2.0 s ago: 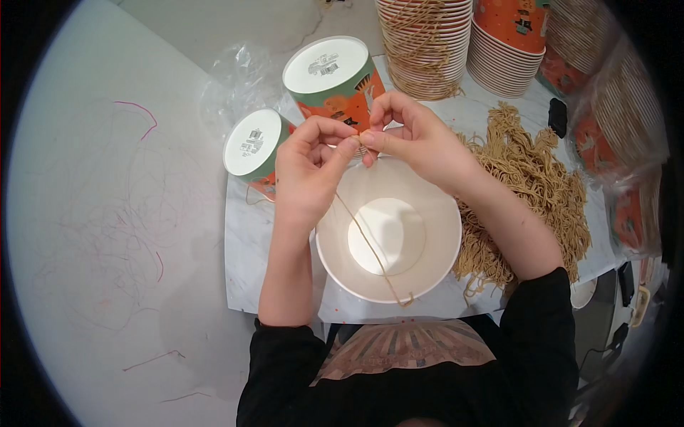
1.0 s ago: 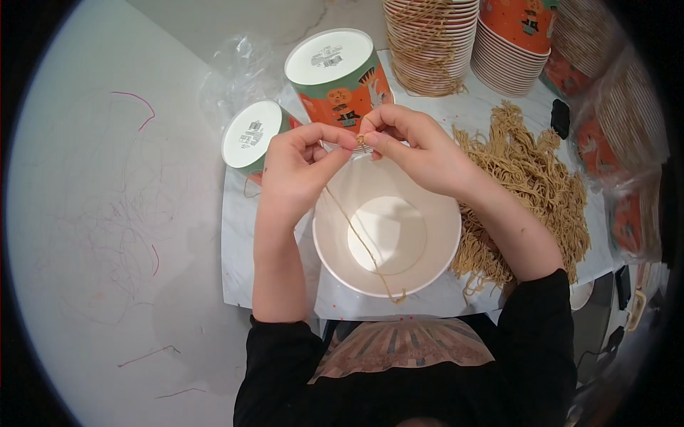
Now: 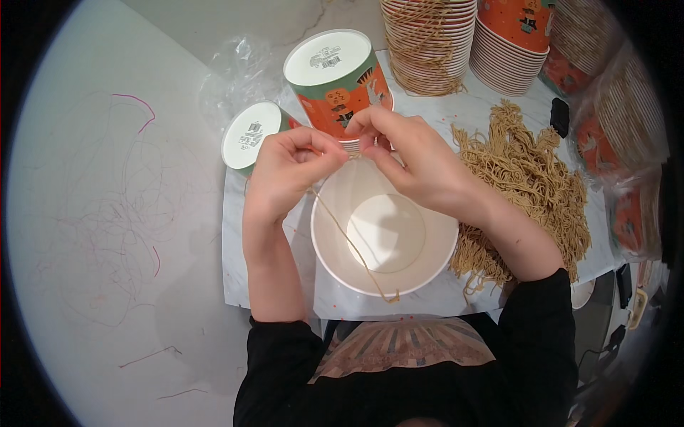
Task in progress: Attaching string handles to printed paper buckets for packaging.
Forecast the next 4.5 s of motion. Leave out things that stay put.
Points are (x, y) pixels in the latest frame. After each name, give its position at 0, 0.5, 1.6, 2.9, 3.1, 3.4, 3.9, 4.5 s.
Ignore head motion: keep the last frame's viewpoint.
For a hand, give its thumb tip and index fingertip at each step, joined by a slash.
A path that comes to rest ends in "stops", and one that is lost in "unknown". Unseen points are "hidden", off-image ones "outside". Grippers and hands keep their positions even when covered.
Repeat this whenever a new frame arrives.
orange printed paper bucket: (384, 226) (386, 230) (392, 239) (390, 247) (390, 246) (389, 246) (365, 252) (360, 255)
tan handle string: (340, 226) (346, 228) (365, 216) (369, 212) (368, 212) (364, 213) (302, 207) (313, 240)
left hand: (341, 155)/(339, 150) (357, 160)/(351, 155) (341, 152)/(342, 154) (350, 133)/(350, 135) (348, 137)/(348, 133) (347, 139)/(329, 132) (296, 144)/(268, 141) (311, 170)/(315, 155)
right hand: (376, 147)/(364, 133) (375, 147)/(365, 132) (375, 150)/(369, 144) (358, 141)/(358, 148) (358, 146)/(358, 151) (359, 159)/(357, 165) (362, 171)/(359, 175) (360, 182)/(357, 186)

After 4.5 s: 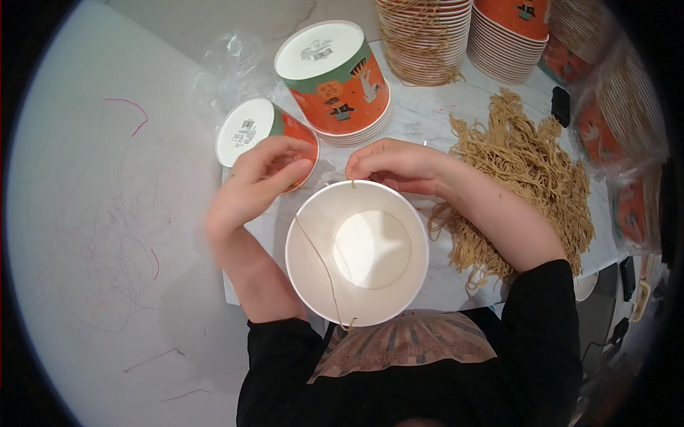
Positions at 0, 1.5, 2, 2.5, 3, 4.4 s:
orange printed paper bucket: (357, 252) (358, 246) (349, 236) (313, 171) (221, 131) (259, 146)
tan handle string: (309, 238) (306, 239) (306, 239) (251, 182) (281, 208) (243, 199)
left hand: (304, 166)/(308, 151) (314, 173)/(320, 164) (293, 311)/(330, 248) (214, 184)/(240, 127) (166, 136)/(207, 122) (208, 149)/(200, 143)
right hand: (355, 177)/(352, 182) (368, 150)/(361, 149) (418, 214)/(396, 205) (392, 130)/(373, 89) (274, 198)/(226, 30) (310, 79)/(303, 48)

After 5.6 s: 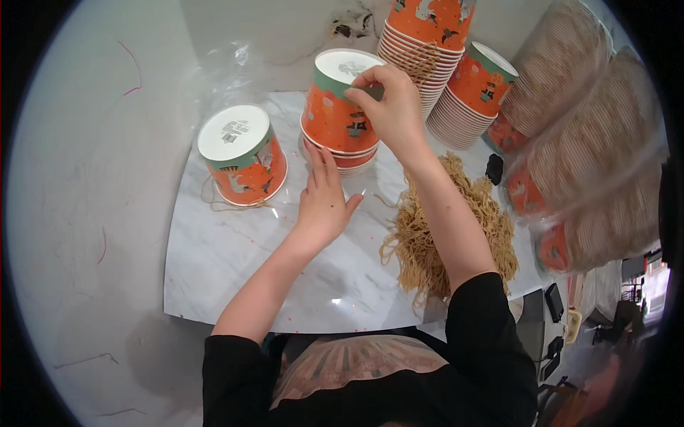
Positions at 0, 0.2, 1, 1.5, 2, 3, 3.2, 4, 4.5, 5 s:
orange printed paper bucket: (344, 101) (349, 85) (361, 83) (408, 60) (384, 175) (326, 216) (334, 219) (329, 214) (317, 210) (322, 203)
tan handle string: hidden hidden hidden hidden hidden (378, 199) (375, 194) (349, 157) (313, 223) (310, 236)
left hand: (356, 196)/(322, 149) (357, 189)/(327, 146) (322, 136)/(327, 147) (313, 142)/(320, 145) (320, 151)/(336, 142) (306, 271)/(299, 218) (313, 273)/(311, 221) (323, 253)/(300, 192) (320, 240)/(297, 206) (310, 237)/(311, 237)
right hand: (352, 94)/(361, 89) (359, 80)/(368, 76) (387, 66)/(394, 59) (505, 82)/(492, 71) (447, 171)/(432, 170) (382, 206)/(387, 200) (384, 204)/(386, 195) (332, 149)/(332, 139) (330, 220)/(328, 211) (334, 243)/(319, 229)

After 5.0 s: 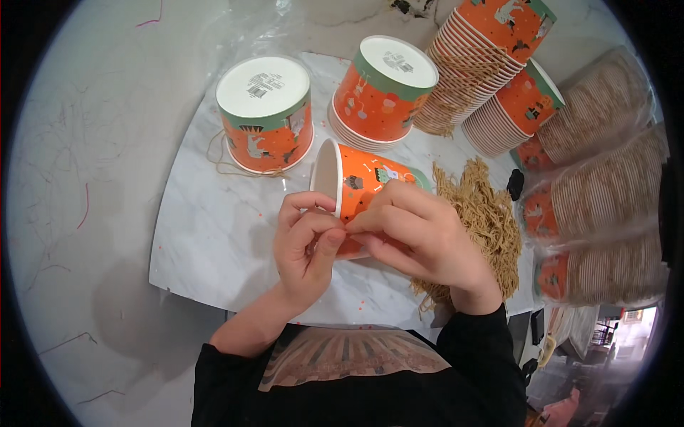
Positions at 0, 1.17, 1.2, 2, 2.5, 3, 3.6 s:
orange printed paper bucket: (361, 190) (359, 205) (359, 205) (358, 209) (381, 233) (419, 256) (422, 269)
tan handle string: (346, 228) (359, 211) (359, 211) (358, 212) (389, 190) (404, 177) (388, 158)
left hand: (342, 228)/(340, 227) (337, 222)/(347, 192) (338, 222)/(347, 193) (333, 216)/(342, 215) (352, 215)/(360, 212) (389, 162)/(386, 161) (375, 174)/(386, 119)
right hand: (370, 240)/(360, 224) (373, 215)/(380, 202) (373, 216)/(379, 203) (382, 221)/(377, 206) (413, 203)/(405, 188) (422, 195)/(419, 185) (408, 202)/(405, 196)

